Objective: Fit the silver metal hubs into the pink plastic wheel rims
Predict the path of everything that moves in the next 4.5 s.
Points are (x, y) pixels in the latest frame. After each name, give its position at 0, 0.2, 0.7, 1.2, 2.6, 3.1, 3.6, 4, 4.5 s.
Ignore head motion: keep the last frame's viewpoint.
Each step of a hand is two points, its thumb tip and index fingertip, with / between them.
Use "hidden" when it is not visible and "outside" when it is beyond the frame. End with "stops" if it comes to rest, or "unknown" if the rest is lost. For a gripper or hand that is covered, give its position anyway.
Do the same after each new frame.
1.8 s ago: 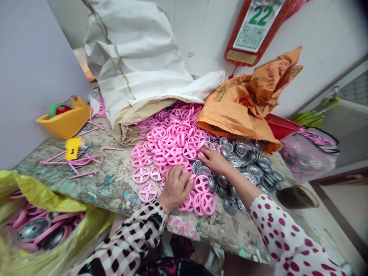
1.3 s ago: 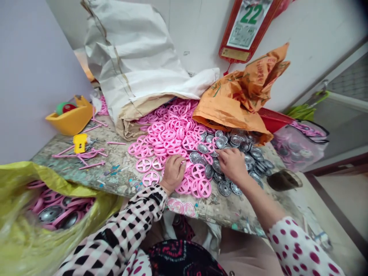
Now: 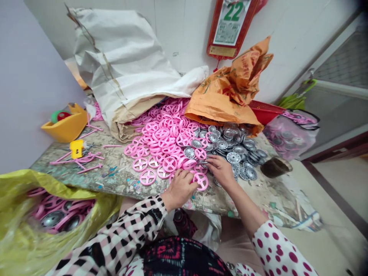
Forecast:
pink wheel rim: (189, 184) (190, 181) (208, 179) (206, 188) (200, 211) hidden hidden hidden hidden
silver metal hub: (203, 163) (212, 167) (211, 179) (206, 188) (200, 214) hidden hidden hidden hidden
pink wheel rim: hidden hidden hidden hidden (179, 180) (179, 180) (180, 181) (187, 188) (195, 197)
silver metal hub: hidden hidden hidden hidden (222, 180) (222, 180) (220, 181) (201, 187) (195, 201)
left hand: (196, 186)/(194, 186) (196, 186)/(195, 186) (209, 182)/(205, 172) (208, 188)/(207, 182) (200, 207)/(199, 210) (177, 184)/(177, 176) (181, 187)/(178, 176) (188, 183)/(184, 181) (197, 192)/(193, 190)
right hand: (206, 163)/(204, 161) (215, 166)/(214, 167) (219, 177)/(217, 181) (214, 188)/(212, 186) (203, 206)/(202, 207) (217, 197)/(214, 195) (218, 182)/(222, 175) (208, 184)/(211, 185) (197, 194)/(196, 189)

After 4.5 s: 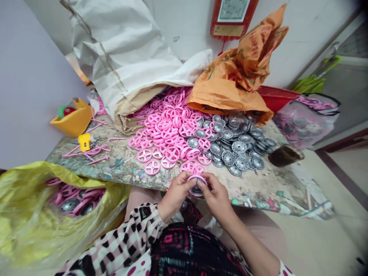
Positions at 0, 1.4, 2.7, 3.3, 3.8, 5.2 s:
pink wheel rim: (197, 170) (199, 187) (201, 184) (201, 189) hidden hidden
silver metal hub: hidden (216, 176) (202, 186) (201, 192) hidden hidden
pink wheel rim: hidden (188, 168) (188, 168) (188, 168) (189, 170) (198, 182)
silver metal hub: hidden hidden (227, 166) (227, 166) (225, 166) (198, 183)
left hand: (199, 180)/(196, 179) (194, 197)/(195, 192) (205, 184)/(202, 182) (206, 192)/(202, 188) (189, 175)/(185, 163) (201, 179)/(198, 176)
right hand: (200, 182)/(199, 178) (213, 179)/(216, 169) (206, 182)/(210, 183) (204, 187)/(203, 186) (224, 168)/(227, 161) (202, 180)/(205, 178)

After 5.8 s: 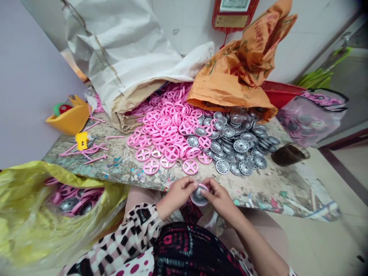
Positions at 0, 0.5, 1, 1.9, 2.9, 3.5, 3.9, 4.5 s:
pink wheel rim: (190, 166) (191, 166) (189, 168) (199, 178) (201, 200) hidden hidden hidden
silver metal hub: (223, 167) (221, 166) (203, 184) (199, 180) (201, 201) hidden hidden hidden
pink wheel rim: hidden hidden hidden (194, 166) (194, 166) (191, 170) (192, 169) (198, 177)
silver metal hub: hidden hidden hidden (196, 157) (196, 157) (195, 157) (211, 159) (198, 179)
left hand: (197, 183)/(196, 184) (189, 171)/(189, 160) (188, 172)/(187, 162) (198, 178)/(196, 173) (196, 190)/(197, 185) (191, 177)/(192, 177) (190, 171)/(190, 172) (199, 176)/(194, 174)
right hand: (200, 191)/(200, 189) (222, 168)/(224, 160) (206, 179)/(203, 176) (205, 187)/(199, 181) (203, 197)/(200, 192) (194, 160)/(198, 151) (214, 160)/(216, 158) (201, 177)/(201, 169)

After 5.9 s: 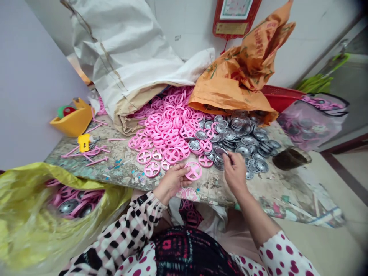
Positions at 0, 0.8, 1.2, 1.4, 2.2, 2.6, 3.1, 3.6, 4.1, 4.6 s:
pink wheel rim: (193, 171) (194, 184) (199, 188) (201, 186) hidden hidden hidden hidden hidden hidden
silver metal hub: (221, 153) (195, 184) (199, 189) (201, 190) hidden hidden hidden hidden hidden hidden
pink wheel rim: (152, 169) (152, 169) (152, 169) (152, 169) (154, 166) (154, 169) (181, 176) (192, 187) (198, 210) hidden
silver metal hub: hidden hidden hidden hidden hidden (243, 155) (201, 173) (192, 188) (198, 211) hidden
pink wheel rim: hidden hidden hidden hidden hidden (168, 163) (168, 163) (168, 163) (168, 163) (176, 170)
left hand: (192, 169)/(189, 167) (195, 167)/(202, 169) (198, 171)/(199, 185) (205, 181)/(202, 186) (160, 168)/(158, 162) (159, 173)/(158, 169) (175, 174)/(176, 172) (192, 185)/(187, 181) (180, 181)/(181, 174) (177, 175)/(177, 176)
right hand: (224, 156)/(221, 154) (198, 183)/(199, 177) (200, 186)/(203, 175) (202, 186)/(203, 180) (227, 178)/(224, 175) (242, 154)/(248, 147) (208, 169)/(208, 165) (195, 186)/(194, 178) (201, 197)/(200, 191) (243, 175)/(247, 169)

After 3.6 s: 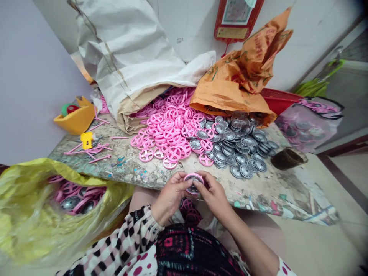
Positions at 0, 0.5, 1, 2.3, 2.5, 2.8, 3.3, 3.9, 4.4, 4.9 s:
pink wheel rim: (194, 182) (199, 206) hidden hidden hidden hidden hidden hidden hidden hidden
silver metal hub: (194, 185) (199, 207) hidden hidden hidden hidden hidden hidden hidden hidden
pink wheel rim: (170, 161) (170, 161) (178, 167) (201, 188) (203, 205) hidden hidden hidden hidden hidden
silver metal hub: (246, 171) (246, 171) (246, 170) (201, 191) (204, 205) hidden hidden hidden hidden hidden
pink wheel rim: hidden hidden (178, 158) (178, 158) (178, 158) (178, 159) (186, 168) (203, 181) (202, 186) (201, 180)
silver metal hub: hidden hidden hidden (234, 169) (234, 169) (234, 169) (233, 172) (203, 183) (202, 190) (201, 183)
left hand: (194, 181)/(189, 178) (181, 178)/(182, 172) (179, 173)/(179, 174) (203, 185)/(198, 184) (193, 180)/(191, 176) (179, 164)/(174, 153) (186, 169)/(181, 162) (205, 178)/(201, 177) (206, 183)/(201, 182) (204, 181)/(199, 178)
right hand: (196, 182)/(195, 175) (202, 194)/(201, 188) (243, 173)/(245, 168) (203, 186)/(202, 181) (204, 199)/(200, 193) (228, 177)/(227, 174) (232, 172)/(239, 166) (207, 180)/(208, 173) (204, 182)/(204, 180) (204, 185)/(202, 179)

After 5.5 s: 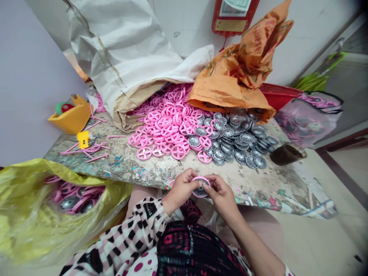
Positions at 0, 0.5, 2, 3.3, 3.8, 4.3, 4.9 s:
pink wheel rim: (178, 152) (178, 152) (190, 169) hidden hidden hidden hidden
pink wheel rim: (205, 156) (205, 156) (205, 156) (205, 156) (203, 173) (200, 177) (200, 200)
silver metal hub: hidden hidden (214, 165) (214, 165) (217, 166) (201, 178) (201, 201)
left hand: (203, 183)/(198, 180) (179, 160)/(175, 149) (185, 167)/(187, 167) (189, 176)/(190, 172) (202, 178)/(202, 179) (202, 173)/(199, 172) (192, 169)/(190, 165)
right hand: (204, 185)/(203, 180) (206, 175)/(203, 172) (217, 157)/(218, 155) (211, 178)/(209, 175) (220, 162)/(222, 161) (205, 174)/(207, 169) (201, 190)/(200, 186)

